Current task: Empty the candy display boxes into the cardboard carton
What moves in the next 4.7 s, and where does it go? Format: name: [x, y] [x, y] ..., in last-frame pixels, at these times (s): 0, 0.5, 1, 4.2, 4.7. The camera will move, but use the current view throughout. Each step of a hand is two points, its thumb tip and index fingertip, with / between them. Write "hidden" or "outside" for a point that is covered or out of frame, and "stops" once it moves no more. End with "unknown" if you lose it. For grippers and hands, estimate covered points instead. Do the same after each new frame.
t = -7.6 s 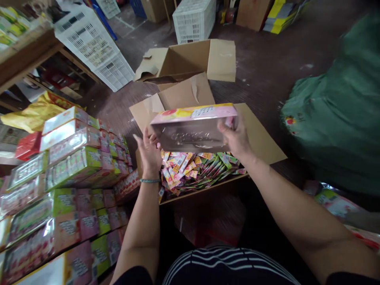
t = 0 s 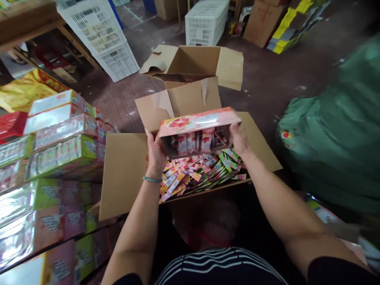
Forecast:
left hand: [148, 128]/[167, 123] [149, 134]/[169, 124] [142, 133]/[165, 125] [144, 173]/[146, 173] [143, 183]/[142, 173]

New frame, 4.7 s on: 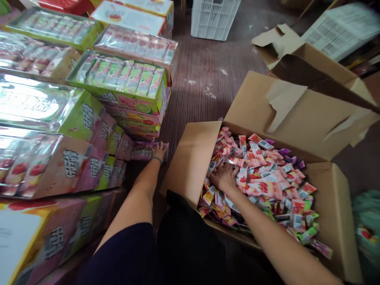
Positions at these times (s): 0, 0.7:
left hand: [165, 156]/[169, 144] [166, 155]/[169, 152]
right hand: [211, 171]/[218, 163] [184, 184]/[191, 182]

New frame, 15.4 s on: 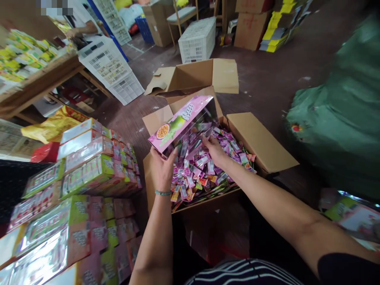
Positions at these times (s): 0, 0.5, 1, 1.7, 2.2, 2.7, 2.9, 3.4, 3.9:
purple passion fruit candy display box: [183, 127] [172, 129] [176, 132] [178, 131] [204, 142] [189, 143] [166, 136] [169, 132] [187, 148]
right hand: [199, 133]/[205, 141] [199, 138]/[198, 143] [199, 145]/[195, 141] [194, 150]/[191, 144] unknown

